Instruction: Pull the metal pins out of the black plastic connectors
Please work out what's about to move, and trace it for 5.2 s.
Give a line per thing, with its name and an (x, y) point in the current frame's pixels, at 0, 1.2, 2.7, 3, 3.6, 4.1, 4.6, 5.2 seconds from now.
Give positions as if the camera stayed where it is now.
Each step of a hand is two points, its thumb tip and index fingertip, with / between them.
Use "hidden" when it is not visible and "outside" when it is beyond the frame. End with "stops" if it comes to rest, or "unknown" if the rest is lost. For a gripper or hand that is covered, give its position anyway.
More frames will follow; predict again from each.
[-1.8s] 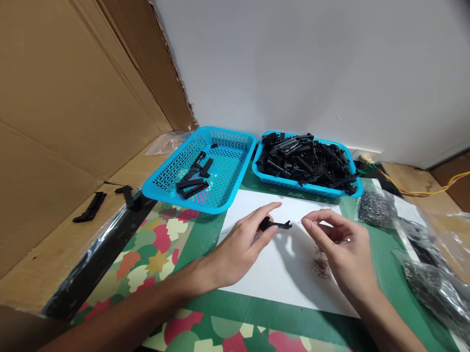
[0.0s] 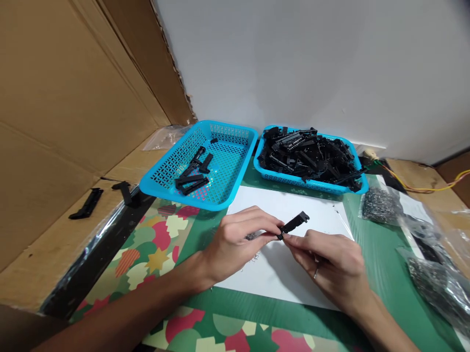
black plastic connector: (292, 225) (284, 230) (273, 208) (274, 208) (286, 206) (288, 216) (290, 216) (291, 220)
thin metal rod tool: (316, 271) hidden hidden hidden hidden (299, 231) (301, 234) (300, 235)
left hand: (277, 233)/(284, 237) (274, 237)/(282, 233) (268, 211)/(265, 207) (270, 209)/(269, 206) (281, 226)/(287, 227) (288, 236)/(290, 239) (286, 233)/(288, 239) (286, 237)/(289, 244)
right hand: (296, 240)/(284, 245) (308, 229)/(286, 219) (325, 211)/(325, 226) (326, 225)/(328, 229) (310, 228)/(311, 236) (293, 229)/(294, 235) (294, 233)/(291, 239) (291, 235)/(290, 240)

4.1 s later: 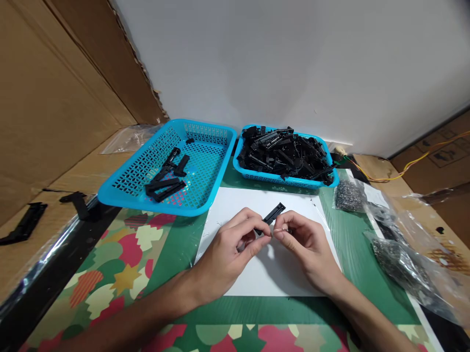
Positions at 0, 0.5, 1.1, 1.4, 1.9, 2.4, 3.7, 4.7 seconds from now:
black plastic connector: (269, 217) (271, 216) (272, 221) (271, 220) (270, 219) (270, 229) (269, 240) (268, 235)
thin metal rod tool: (280, 231) (282, 233) (282, 234) (282, 233) (280, 230) (296, 222) (286, 229) (288, 215)
left hand: (269, 237)/(272, 239) (268, 234)/(270, 240) (268, 238)/(272, 244) (267, 237)/(270, 245) (265, 236)/(269, 243) (267, 238)/(277, 224) (272, 253)/(273, 254) (264, 243)/(268, 254)
right hand: (274, 229)/(276, 235) (275, 233)/(273, 239) (273, 235)/(272, 240) (273, 234)/(270, 239) (272, 233)/(271, 237) (290, 226)/(288, 232) (284, 232)/(282, 240) (291, 217)/(279, 217)

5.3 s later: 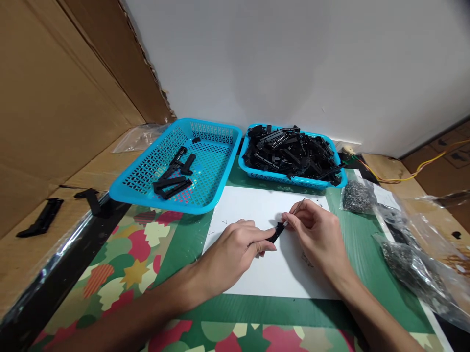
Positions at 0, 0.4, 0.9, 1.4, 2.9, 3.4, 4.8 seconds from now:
black plastic connector: (187, 164) (187, 164) (187, 164) (183, 165) (251, 213) (256, 224) (260, 234)
thin metal rod tool: (295, 209) (297, 214) (275, 217) (251, 221) (248, 226) (279, 227) (279, 278)
left hand: (268, 242)/(276, 249) (268, 232)/(275, 241) (239, 204)/(253, 193) (177, 170)/(176, 176) (232, 227)/(241, 228) (250, 231)/(253, 226) (262, 236)/(254, 250)
right hand: (284, 214)/(291, 221) (297, 209)/(294, 217) (297, 182)/(294, 186) (252, 217)/(247, 221) (250, 234)/(247, 239) (269, 224)/(274, 232) (275, 244)/(260, 243)

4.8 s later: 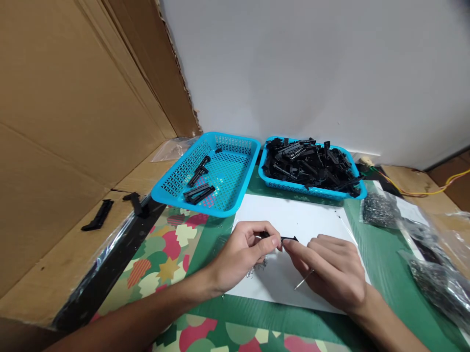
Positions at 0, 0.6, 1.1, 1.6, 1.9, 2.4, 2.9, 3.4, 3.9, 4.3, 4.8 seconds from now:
black plastic connector: (279, 239) (285, 221) (288, 226) (294, 236) (294, 231) (279, 244) (276, 248) (274, 246) (263, 212) (263, 207) (266, 212)
thin metal rod tool: (303, 280) (308, 277) (306, 282) (317, 271) (316, 256) (306, 238) (297, 223) (285, 237) (274, 251) (276, 248) (287, 237)
left hand: (286, 238)/(278, 251) (281, 238)/(285, 215) (280, 241)/(289, 220) (279, 233)/(299, 236) (285, 248)/(286, 220) (278, 248)/(277, 251) (278, 249)/(274, 257) (278, 246)/(279, 246) (269, 219)/(260, 218) (269, 219)/(268, 216) (273, 224)/(273, 228)
right hand: (298, 248)/(284, 245) (301, 245)/(287, 245) (301, 247)/(283, 247) (302, 245)/(288, 248) (301, 238)/(290, 243) (299, 237)/(278, 232) (285, 233)/(286, 237) (291, 235)/(288, 239) (270, 256)/(269, 259) (274, 251)/(271, 257) (279, 240)/(279, 249)

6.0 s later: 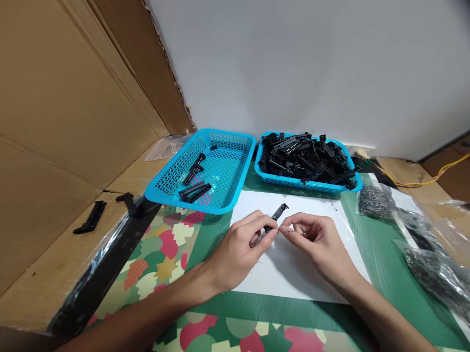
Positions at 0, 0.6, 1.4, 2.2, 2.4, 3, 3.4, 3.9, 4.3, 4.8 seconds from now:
black plastic connector: (275, 217) (269, 209) (273, 210) (279, 216) (285, 222) (278, 231) (275, 234) stops
thin metal rod tool: (288, 230) hidden hidden hidden (315, 224) (304, 233) (295, 226) stops
left hand: (277, 231)/(281, 235) (273, 219)/(274, 216) (273, 222)/(274, 224) (282, 231)/(288, 236) (287, 239)/(294, 237) (281, 241)/(285, 221) (281, 235)/(284, 243) (283, 241)/(286, 239) (281, 241)/(287, 242) (279, 240)/(285, 246)
right hand: (282, 226)/(282, 235) (288, 235)/(291, 240) (333, 232)/(332, 231) (322, 227)/(327, 234) (301, 235)/(306, 240) (296, 230)/(297, 240) (290, 228)/(291, 236) (293, 232)/(291, 238) (289, 228)/(289, 236) (289, 227)/(288, 235)

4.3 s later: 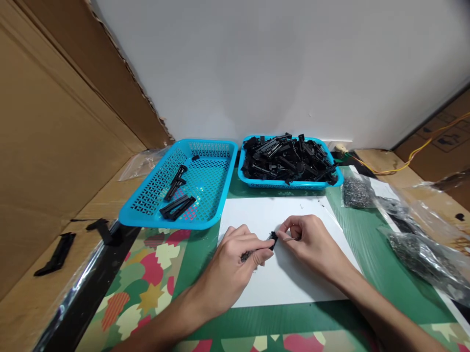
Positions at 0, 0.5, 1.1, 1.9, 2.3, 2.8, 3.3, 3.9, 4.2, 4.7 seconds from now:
black plastic connector: (267, 243) (268, 243) (270, 243) (267, 236) (271, 198) (290, 186) (307, 175) stops
black plastic connector: (173, 203) (173, 203) (173, 203) (173, 203) (173, 203) (177, 200) (229, 201) (253, 229) (259, 227) (272, 228)
thin metal rod tool: (285, 234) (285, 232) (287, 220) (298, 212) (296, 213) (304, 204) (309, 199) (305, 213) (303, 216) (302, 214)
left hand: (272, 249)/(278, 249) (270, 249)/(277, 253) (269, 249)/(273, 264) (266, 242)/(273, 245) (235, 208)/(244, 195) (174, 202)/(178, 202) (235, 201)/(241, 197) (260, 214)/(271, 225) (266, 226)/(279, 218) (270, 232)/(274, 211)
right hand: (280, 234)/(281, 242) (279, 233)/(280, 241) (279, 220)/(283, 228) (290, 217)/(281, 221) (288, 198)/(281, 204) (303, 170)/(294, 178) (308, 200)/(304, 203) (297, 213)/(297, 218) (293, 219)/(294, 224) (297, 218)/(299, 221)

